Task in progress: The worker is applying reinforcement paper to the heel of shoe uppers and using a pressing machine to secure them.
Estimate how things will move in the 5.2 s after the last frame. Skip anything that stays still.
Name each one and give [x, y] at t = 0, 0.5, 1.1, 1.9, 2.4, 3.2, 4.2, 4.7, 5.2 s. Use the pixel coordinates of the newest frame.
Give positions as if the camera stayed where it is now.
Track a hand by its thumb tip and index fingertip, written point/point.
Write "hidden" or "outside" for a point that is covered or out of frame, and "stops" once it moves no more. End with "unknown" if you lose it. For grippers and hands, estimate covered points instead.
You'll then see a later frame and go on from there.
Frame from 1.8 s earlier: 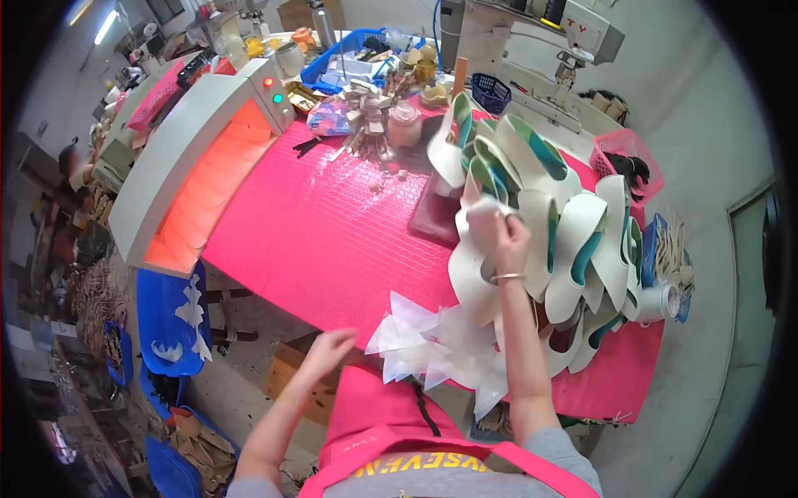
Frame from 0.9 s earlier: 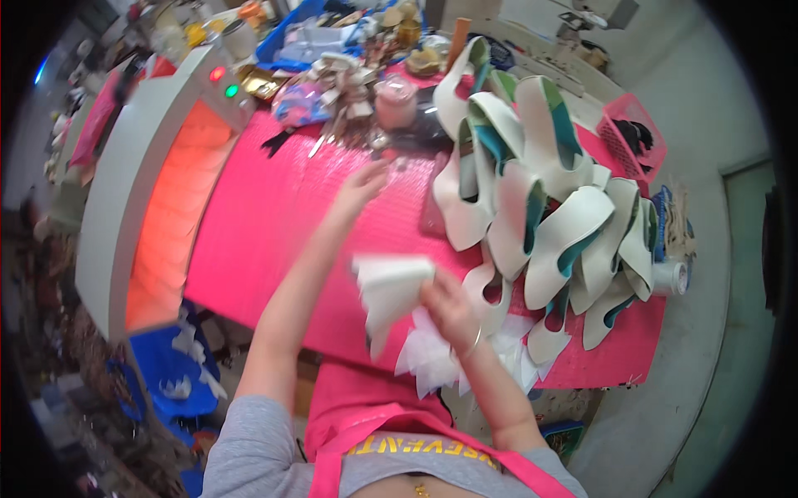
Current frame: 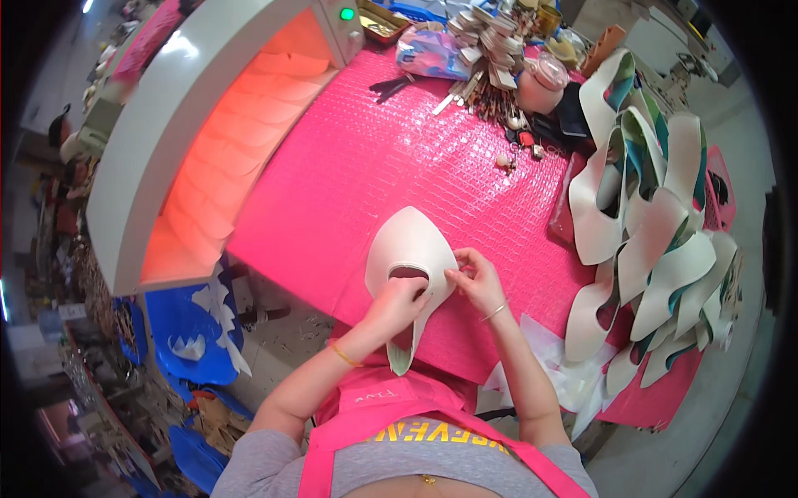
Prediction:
white shoe upper with teal and green lining: [409, 268] [402, 275] [404, 341] [387, 329] [398, 351] [409, 258] stops
left hand: [431, 298]/[420, 294] [402, 310]/[411, 306] [393, 362]/[401, 358] [373, 350]/[377, 343] [343, 341]/[375, 312] [363, 54]/[366, 36] [468, 331]/[492, 309] [494, 372]/[511, 363] [491, 368]/[508, 356]
right hand: [450, 271]/[453, 250] [415, 313]/[417, 306] [411, 376]/[408, 371] [424, 418]/[438, 395] [421, 371]/[413, 340] [482, 275]/[483, 279] [530, 362]/[530, 353] [518, 310]/[526, 302] [520, 309]/[526, 308]

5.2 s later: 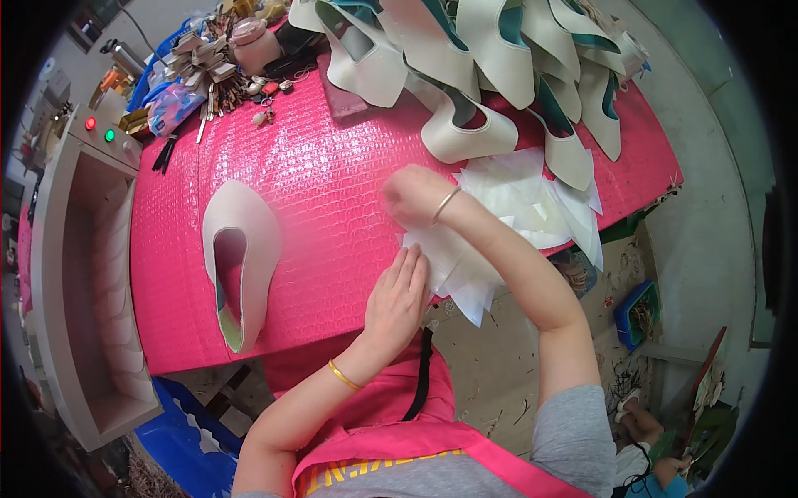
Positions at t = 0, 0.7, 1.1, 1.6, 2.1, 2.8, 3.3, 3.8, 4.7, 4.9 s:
white shoe upper with teal and green lining: [242, 258] [242, 258] [242, 258] [242, 258] [242, 258] [259, 329] [265, 341] [284, 339] [267, 340] [236, 275]
triangular translucent reinforcement sheet: [430, 230] [420, 225] [431, 224] [464, 192] [395, 301] [284, 283] [262, 298] [273, 296] [240, 310] [198, 228]
left hand: [421, 287]/[421, 257] [454, 288]/[455, 255] [453, 284]/[459, 249] [451, 282]/[459, 245] [365, 289]/[358, 260] [248, 329]/[235, 304] [242, 311]/[247, 325] [251, 306]/[239, 295] [213, 349]/[216, 340] [177, 351]/[180, 342]
right hand: [391, 208]/[398, 200] [435, 231]/[435, 183] [529, 167]/[526, 153] [479, 208]/[474, 204] [401, 279]/[395, 246] [302, 275]/[291, 280] [279, 295]/[273, 273] [281, 297]/[286, 280] [269, 316]/[247, 310] [224, 222]/[203, 218]

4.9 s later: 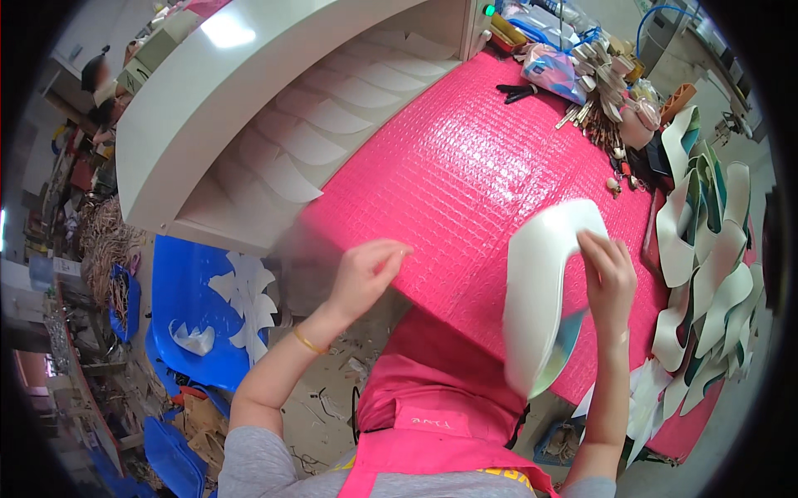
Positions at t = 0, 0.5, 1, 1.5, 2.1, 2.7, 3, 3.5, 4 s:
white shoe upper with teal and green lining: [546, 286] [540, 252] [540, 252] [540, 252] [553, 240] [586, 201] [584, 194] [594, 204] [611, 205]
triangular translucent reinforcement sheet: [561, 224] [560, 203] [560, 203] [560, 203] [563, 202] hidden hidden hidden hidden
long curved white reinforcement sheet: [418, 50] [418, 44] [428, 43] [580, 88] [664, 332] [723, 290] [731, 287] [702, 248] [691, 230]
left hand: [403, 258]/[412, 253] [451, 63]/[431, 38] [436, 31]/[428, 33] [560, 9]/[555, 22] [515, 318]/[516, 298] [613, 232]/[618, 246] [617, 207]/[633, 248] [652, 163]/[647, 186] [684, 164]/[666, 179]
right hand: [588, 255]/[585, 235] [586, 286]/[597, 261] [609, 270]/[612, 251] [551, 132]/[580, 97] [651, 312]/[640, 295] [635, 271]/[644, 240] [631, 266]/[644, 232] [600, 283]/[648, 244] [596, 243]/[625, 229]

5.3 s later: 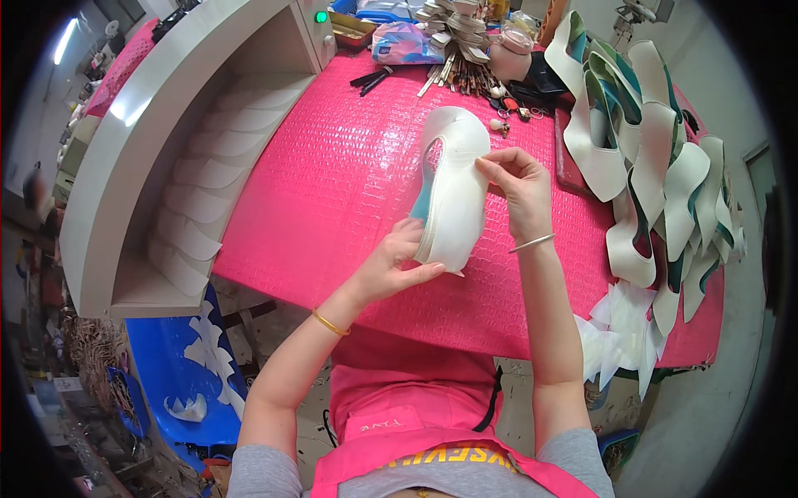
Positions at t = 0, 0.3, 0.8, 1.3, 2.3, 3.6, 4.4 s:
white shoe upper with teal and green lining: [449, 184] [430, 201] [441, 193] [455, 199] [427, 169] [391, 199] [458, 176]
long curved white reinforcement sheet: [456, 218] [431, 238] [450, 218] [447, 225] [447, 208] hidden hidden
left hand: [444, 274]/[447, 261] [441, 240]/[434, 191] [433, 272]/[429, 241] [433, 249]/[440, 243] [463, 248]/[453, 236] [341, 187]/[357, 215] [380, 131]/[388, 114]
right hand: [480, 161]/[484, 160] [445, 191]/[449, 186] [451, 173]/[451, 171] [471, 144]/[459, 164] [496, 183]/[464, 206] [410, 114]/[413, 143] [537, 81]/[508, 82]

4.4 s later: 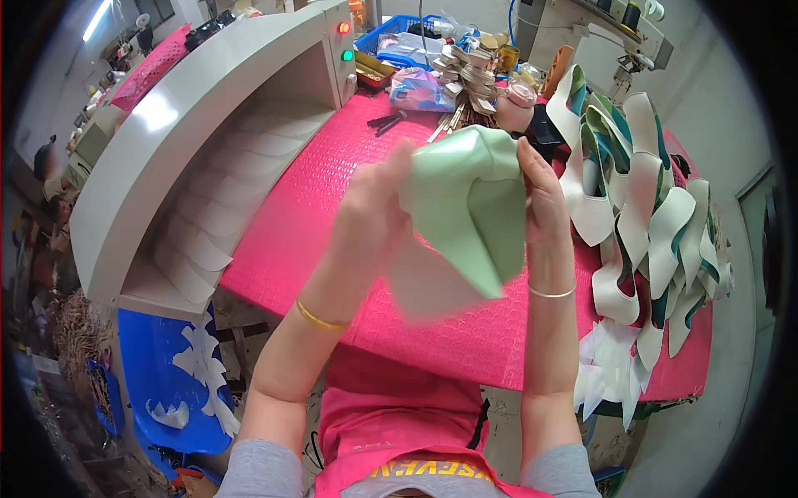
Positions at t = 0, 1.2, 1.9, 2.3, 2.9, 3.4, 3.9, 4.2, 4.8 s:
white shoe upper with teal and green lining: [461, 218] [438, 235] [444, 264] [451, 265] [438, 259] [423, 250] [422, 245] [423, 241] [420, 250]
left hand: [404, 175]/[410, 161] [417, 270]/[436, 258] [428, 343]/[423, 323] [453, 300]/[456, 290] [427, 307]/[429, 303] [431, 283]/[428, 275] [438, 278]/[422, 268] [428, 284]/[419, 259] [459, 308]/[464, 283]
right hand: [533, 140]/[510, 140] [451, 168]/[459, 186] [487, 290]/[482, 264] [501, 298]/[497, 285] [478, 301]/[470, 291] [462, 279]/[463, 267] [456, 281]/[464, 264] [454, 283]/[460, 270] [469, 268]/[470, 261]

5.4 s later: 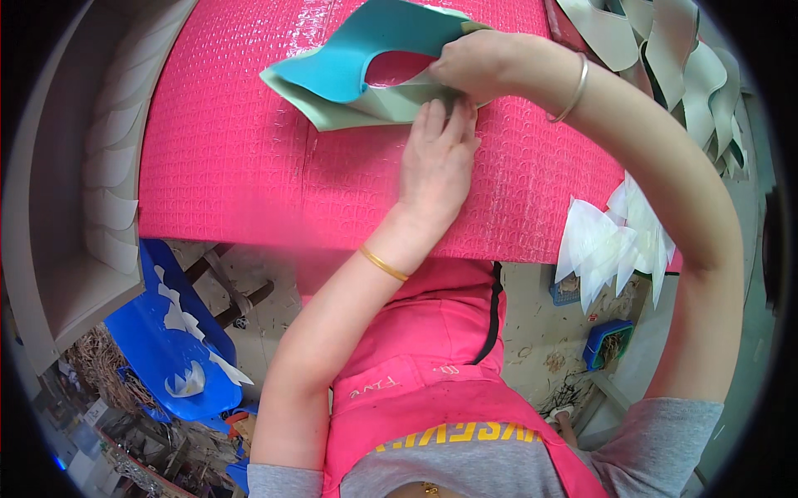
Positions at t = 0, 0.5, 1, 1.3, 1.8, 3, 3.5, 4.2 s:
white shoe upper with teal and green lining: [374, 72] [404, 41] [475, 45] [456, 45] [532, 45] [440, 85] [456, 70] [463, 70]
left hand: [470, 141]/[471, 103] [481, 122]/[483, 93] [474, 132]/[479, 101] [488, 125]/[493, 95] [480, 117]/[474, 114] [450, 178]/[452, 138] [465, 173]/[465, 129] [497, 158]/[494, 121]
right hand: [472, 93]/[475, 85] [474, 70]/[461, 48] [502, 88]/[489, 73] [494, 76]/[481, 68] [546, 90]/[533, 74] [454, 119]/[442, 99] [470, 108]/[456, 94] [498, 98]/[498, 92]

